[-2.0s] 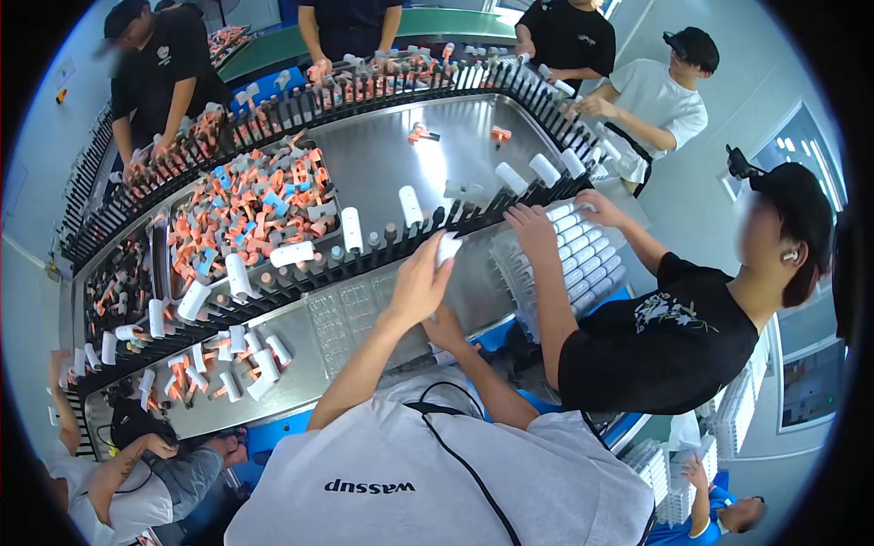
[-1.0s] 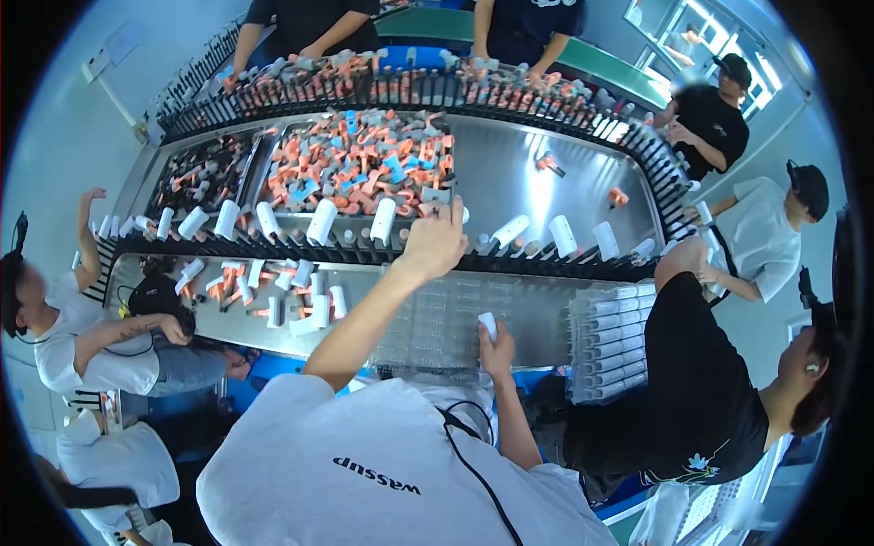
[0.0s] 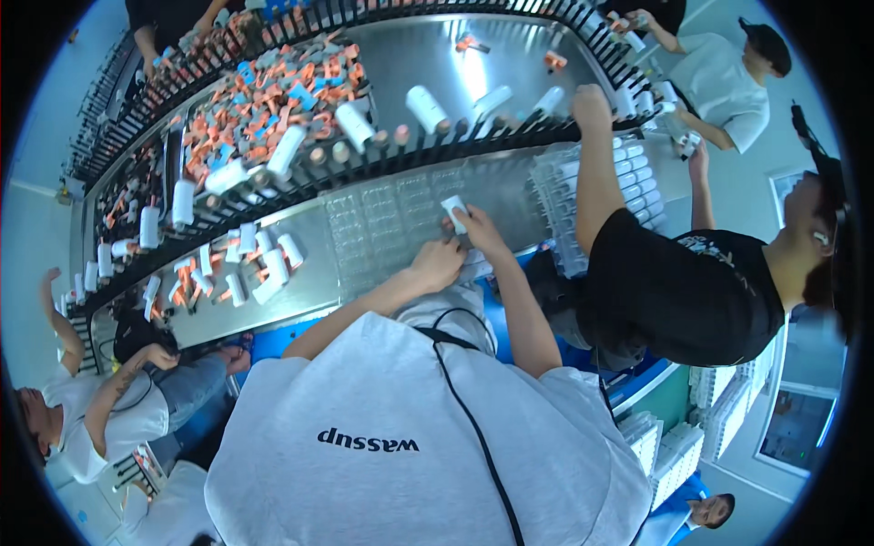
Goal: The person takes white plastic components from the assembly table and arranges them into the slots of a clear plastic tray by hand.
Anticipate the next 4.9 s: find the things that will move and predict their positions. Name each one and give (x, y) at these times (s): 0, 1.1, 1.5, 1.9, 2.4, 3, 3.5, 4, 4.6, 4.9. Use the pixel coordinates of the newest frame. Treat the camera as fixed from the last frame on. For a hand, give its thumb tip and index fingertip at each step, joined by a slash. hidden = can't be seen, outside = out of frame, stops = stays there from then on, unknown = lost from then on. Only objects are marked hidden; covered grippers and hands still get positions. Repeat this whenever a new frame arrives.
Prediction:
white plastic component: (456, 213) (493, 192) (437, 208) (429, 208) stops
white plastic component: hidden (467, 242) (381, 217) (385, 216) (394, 216) stops
white plastic component: hidden hidden hidden hidden (473, 277) (441, 231) (422, 230) (428, 224) stops
left hand: (458, 268)/(459, 254) (453, 256)/(452, 241) (367, 232)/(364, 219) (368, 234)/(363, 215) (380, 220)/(379, 211) (385, 226)/(379, 217) (385, 223)/(381, 212) (398, 207)/(392, 193) (165, 511)/(136, 480) (145, 461)/(140, 452)
right hand: (451, 209)/(447, 217) (484, 199)/(485, 203) (431, 223)/(432, 202) (445, 243)/(446, 227) (473, 283)/(472, 270) (436, 239)/(441, 226) (421, 238)/(420, 219) (433, 225)/(434, 203) (676, 187)/(678, 140) (575, 191)/(554, 175)

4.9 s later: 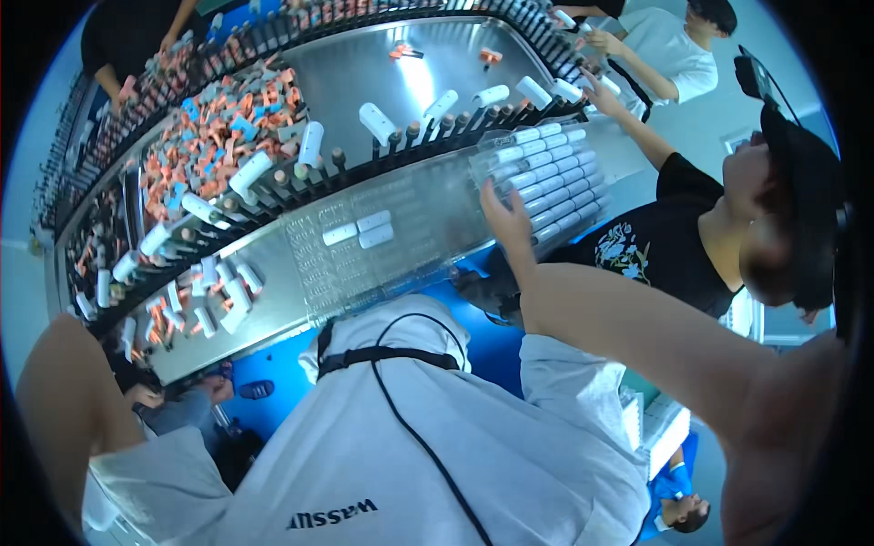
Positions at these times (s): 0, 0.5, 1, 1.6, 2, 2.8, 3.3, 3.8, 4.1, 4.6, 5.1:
white plastic component: (340, 233) (340, 233) (340, 233) (351, 230) (351, 229) (309, 224) (334, 225) stops
white plastic component: (376, 236) (376, 236) (376, 236) (376, 233) (421, 211) (452, 86) (450, 101) hidden hidden hidden hidden
left hand: (129, 476)/(123, 468) (115, 439)/(115, 446) (100, 393)/(89, 386) (352, 235)/(349, 221) (350, 228)/(345, 217) (309, 223)/(306, 215) (331, 217)/(334, 214) (341, 217)/(339, 213) stops
right hand: (514, 194)/(489, 180) (508, 228)/(492, 214) (411, 192)/(429, 177) (385, 237)/(383, 218) (426, 200)/(424, 197) (440, 90)/(460, 76) (382, 203)/(382, 188) (380, 223)/(377, 207) (383, 215)/(382, 200) (402, 207)/(399, 202) (401, 207)/(399, 204)

